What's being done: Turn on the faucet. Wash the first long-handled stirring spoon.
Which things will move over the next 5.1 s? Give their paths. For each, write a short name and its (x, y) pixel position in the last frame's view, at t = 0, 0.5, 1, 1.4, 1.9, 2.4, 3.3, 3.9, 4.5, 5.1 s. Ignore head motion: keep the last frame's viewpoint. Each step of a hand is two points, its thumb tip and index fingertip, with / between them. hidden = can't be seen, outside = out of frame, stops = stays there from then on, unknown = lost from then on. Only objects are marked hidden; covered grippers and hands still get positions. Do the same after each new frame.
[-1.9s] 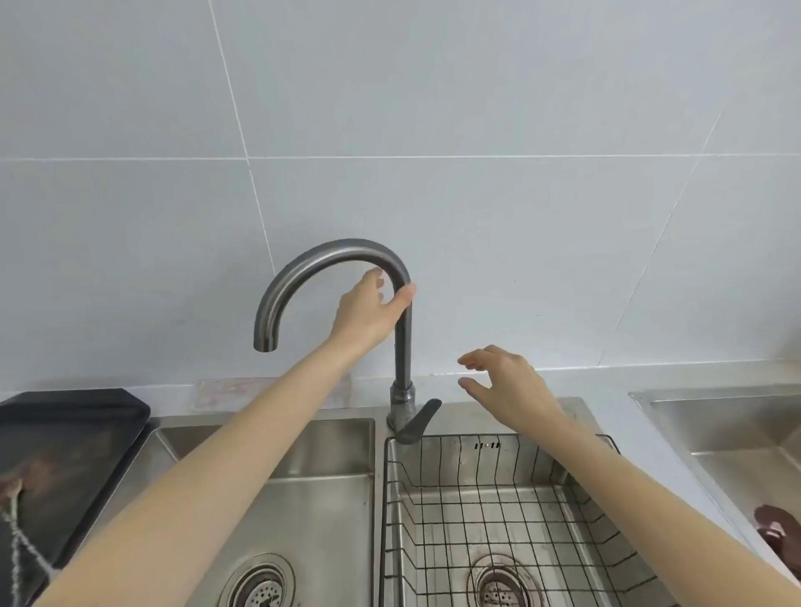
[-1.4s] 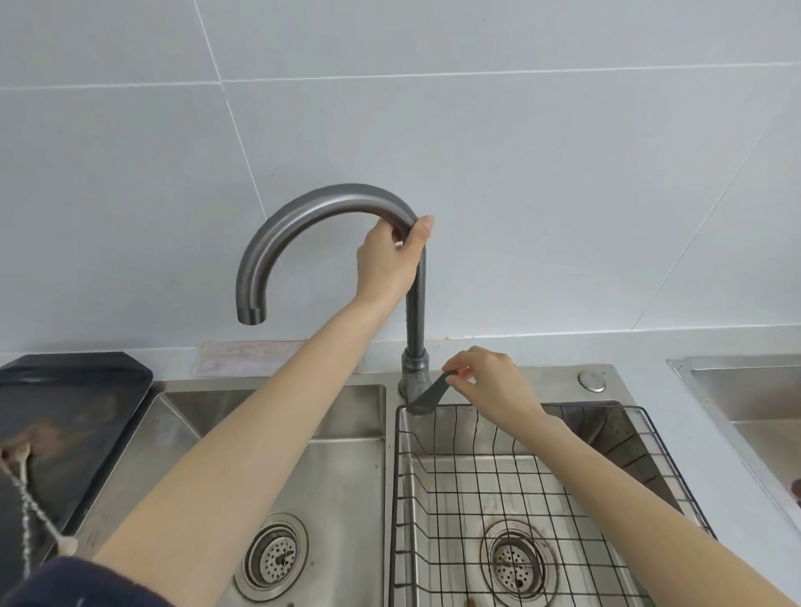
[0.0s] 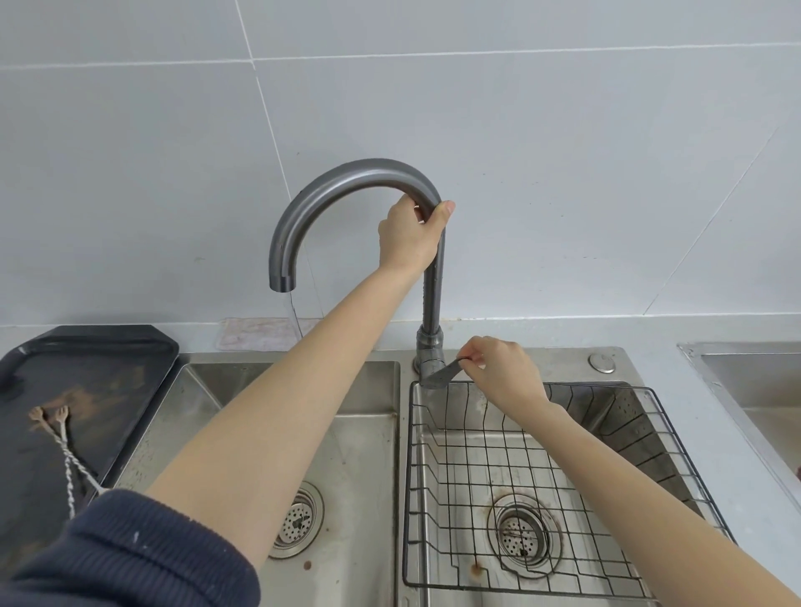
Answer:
long twisted metal stirring spoon with fork end: (73, 458) (73, 458) (73, 458) (73, 458) (73, 458) (73, 458) (82, 451) (145, 444) (288, 426) (327, 422)
left hand: (444, 203)/(440, 214) (416, 332)/(391, 267) (316, 436)/(304, 357) (206, 472)/(204, 398) (78, 479)/(82, 429) (59, 493)/(59, 481) (75, 456)/(88, 465) (117, 434)/(126, 441) (286, 429)/(284, 440) (318, 376)/(328, 383)
right hand: (465, 355)/(458, 351) (436, 397)/(456, 326) (361, 453)/(388, 369) (260, 492)/(295, 412) (150, 502)/(183, 452) (86, 526)/(109, 517) (106, 485)/(114, 483) (161, 512)/(167, 510) (283, 482)/(289, 481) (324, 467)/(322, 469)

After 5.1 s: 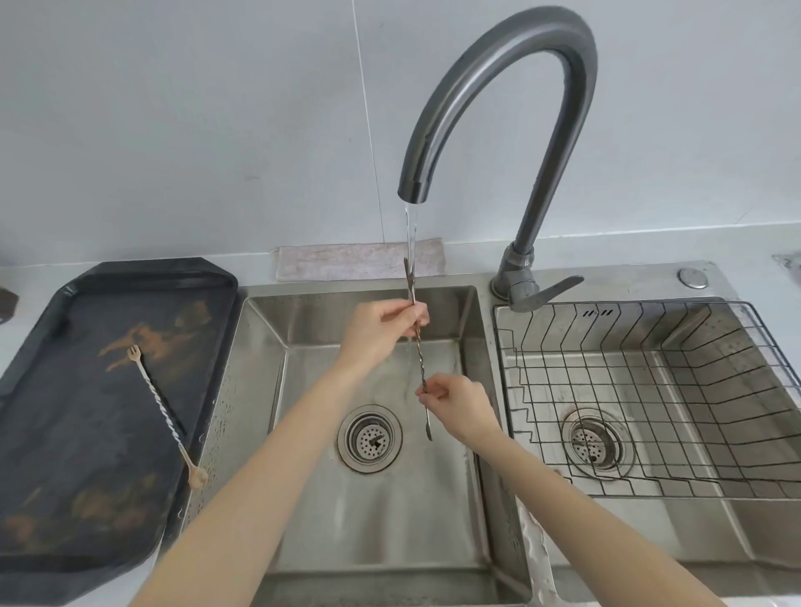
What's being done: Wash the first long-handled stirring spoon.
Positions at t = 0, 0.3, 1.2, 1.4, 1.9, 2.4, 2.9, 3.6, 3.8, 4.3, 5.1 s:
long twisted metal stirring spoon with fork end: (419, 349) (424, 341) (424, 343) (425, 341) (421, 335) (410, 313) (385, 301) (361, 312) (367, 314) (402, 333) (423, 301)
left hand: (421, 303)/(427, 310) (423, 277)/(433, 283) (417, 269)/(438, 275) (423, 257)/(439, 272) (419, 258)/(437, 272) (419, 245)/(431, 258) (351, 248)/(365, 243) (305, 332)/(312, 332) (328, 349)/(334, 353) (390, 321)/(394, 321) (425, 278)/(435, 281)
right hand: (422, 393)/(418, 394) (427, 381)/(427, 381) (418, 371)/(425, 377) (418, 367)/(423, 377) (418, 361)/(415, 361) (404, 318)/(404, 332) (412, 343)/(402, 350) (414, 296)/(407, 287) (412, 269)/(406, 275) (411, 259)/(403, 259) (405, 243)/(394, 247)

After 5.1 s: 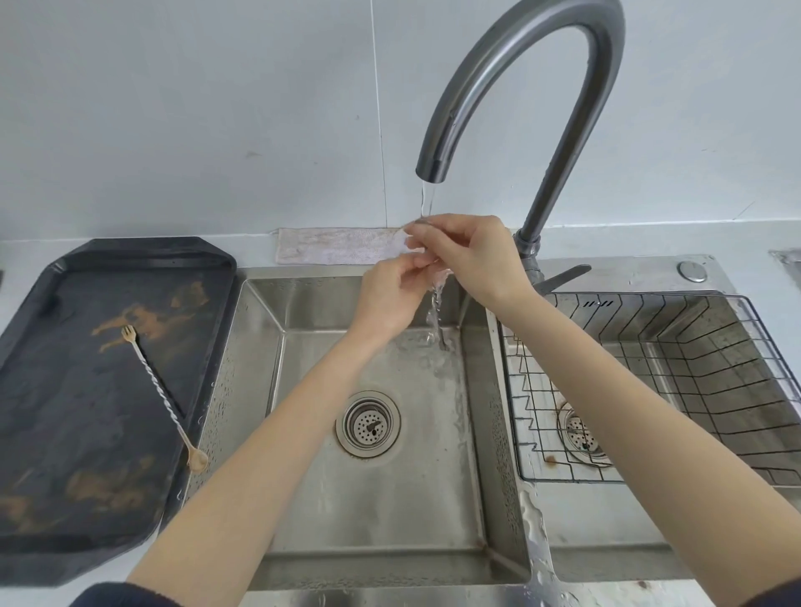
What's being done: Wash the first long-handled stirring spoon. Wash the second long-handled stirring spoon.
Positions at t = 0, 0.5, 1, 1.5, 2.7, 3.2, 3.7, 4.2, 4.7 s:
long twisted metal stirring spoon with fork end: (433, 285) (432, 288) (415, 316) (396, 364) (394, 410) (404, 422) stops
left hand: (435, 263)/(443, 265) (435, 278)/(443, 298) (419, 297)/(429, 309) (394, 345)/(392, 337) (389, 407)/(394, 401) (365, 418)/(354, 399) (248, 386)/(254, 372) (170, 386)/(154, 373) (174, 401)/(171, 396)
right hand: (418, 225)/(405, 229) (418, 244)/(411, 234) (421, 291)/(413, 284) (408, 382)/(406, 386) (414, 423)/(414, 426) (405, 430)/(410, 402) (321, 427)/(326, 406) (201, 433)/(215, 432) (193, 454)/(193, 462)

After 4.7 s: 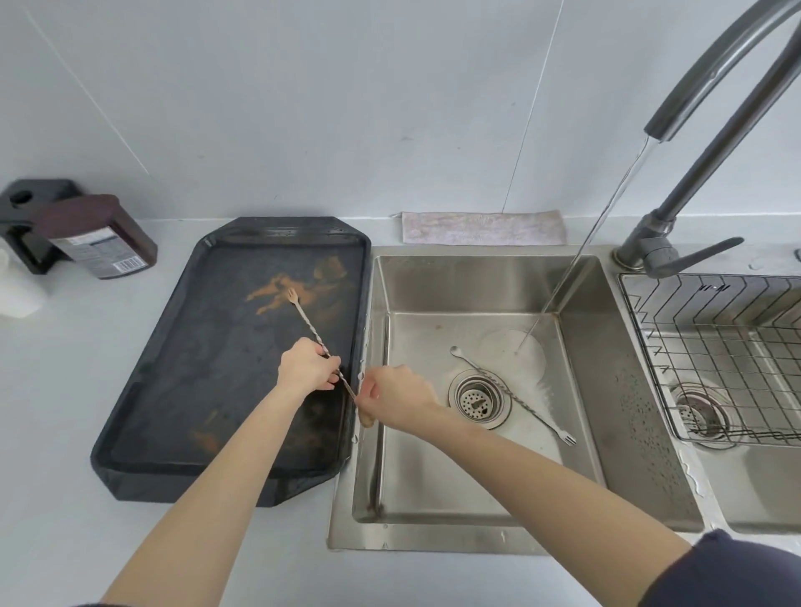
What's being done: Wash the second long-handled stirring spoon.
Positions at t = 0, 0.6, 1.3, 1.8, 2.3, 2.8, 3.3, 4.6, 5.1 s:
long twisted metal stirring spoon with fork end: (328, 357) (399, 321) (545, 311) (578, 312) (583, 303) (581, 299) (586, 303) (526, 290) (513, 298)
left hand: (335, 358)/(327, 354) (406, 339)/(412, 335) (561, 304)/(564, 305) (583, 252)/(588, 250) (596, 234)/(602, 227) (605, 223)/(611, 216) (606, 217)/(606, 215) (447, 267)/(454, 271) (453, 323)/(462, 331)
right hand: (368, 401)/(365, 410) (429, 387)/(414, 379) (567, 370)/(552, 363) (585, 367)/(562, 359) (578, 354)/(559, 350) (576, 346)/(565, 346) (575, 352)/(570, 355) (621, 288)/(596, 285) (583, 261)/(570, 258)

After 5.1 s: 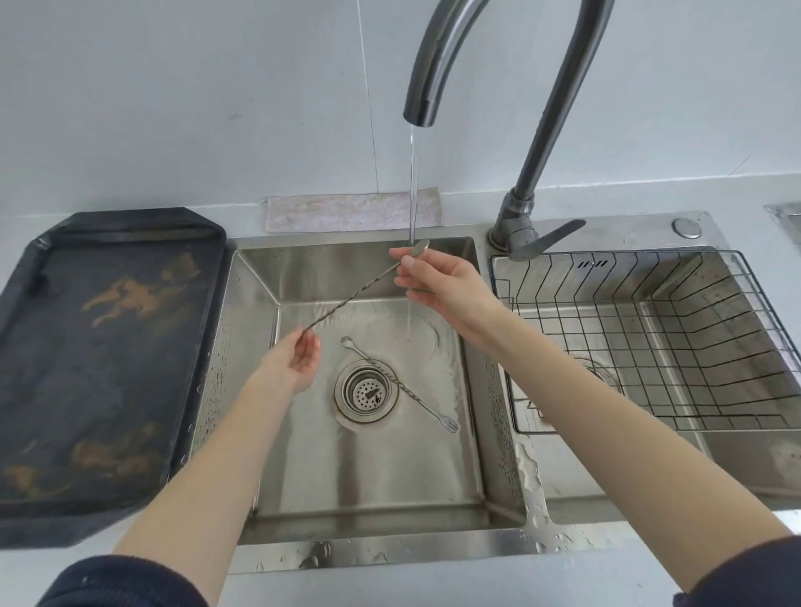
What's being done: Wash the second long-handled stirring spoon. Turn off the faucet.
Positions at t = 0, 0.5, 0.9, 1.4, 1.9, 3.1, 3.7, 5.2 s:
long twisted metal stirring spoon with fork end: (353, 297) (353, 297) (351, 286) (352, 285) (347, 277) (381, 403) (385, 408) (387, 409)
left hand: (307, 323)/(309, 332) (312, 335)/(319, 338) (303, 325)/(308, 320) (287, 309)/(290, 299) (290, 317)/(293, 312) (333, 383)/(333, 373) (335, 388)/(339, 381) (483, 275)/(459, 238)
right hand: (402, 259)/(385, 256) (404, 233)/(393, 224) (410, 228)/(395, 232) (424, 239)/(410, 245) (400, 231)/(394, 220) (437, 413)/(428, 413) (441, 420)/(431, 421) (534, 303)/(527, 284)

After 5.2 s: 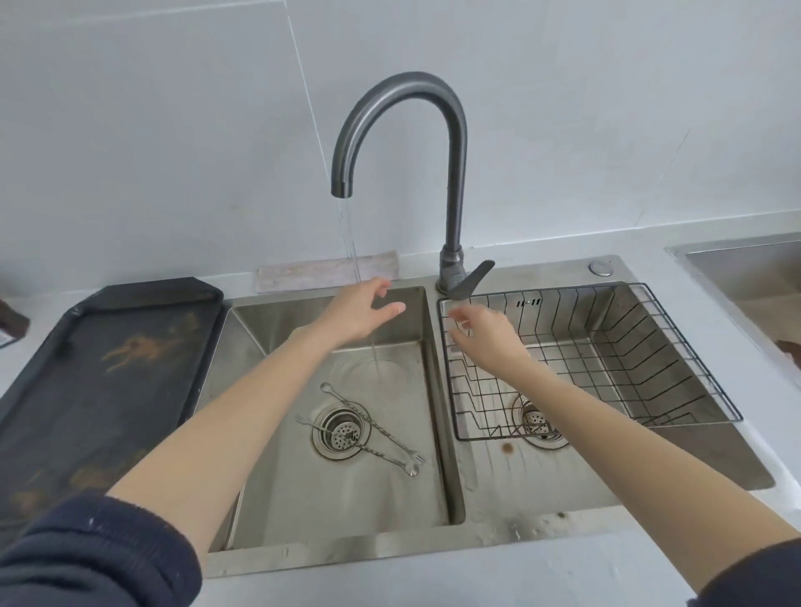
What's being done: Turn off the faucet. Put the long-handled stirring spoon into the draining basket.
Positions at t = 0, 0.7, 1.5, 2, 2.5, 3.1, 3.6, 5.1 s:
long twisted metal stirring spoon with fork end: (358, 446) (358, 446) (358, 446) (358, 446) (358, 446) (358, 446) (358, 446) (345, 430)
left hand: (406, 300)/(392, 277) (465, 177)/(433, 152) (465, 172)/(454, 171) (461, 192)/(448, 179) (387, 270)/(380, 259) (328, 343)/(326, 331) (321, 404)/(329, 393) (327, 412)/(333, 415)
right hand: (453, 322)/(451, 310) (487, 256)/(485, 247) (485, 255)/(482, 253) (481, 261)/(474, 248) (440, 298)/(432, 278) (383, 359)/(379, 345) (376, 400)/(372, 394) (369, 440)/(374, 436)

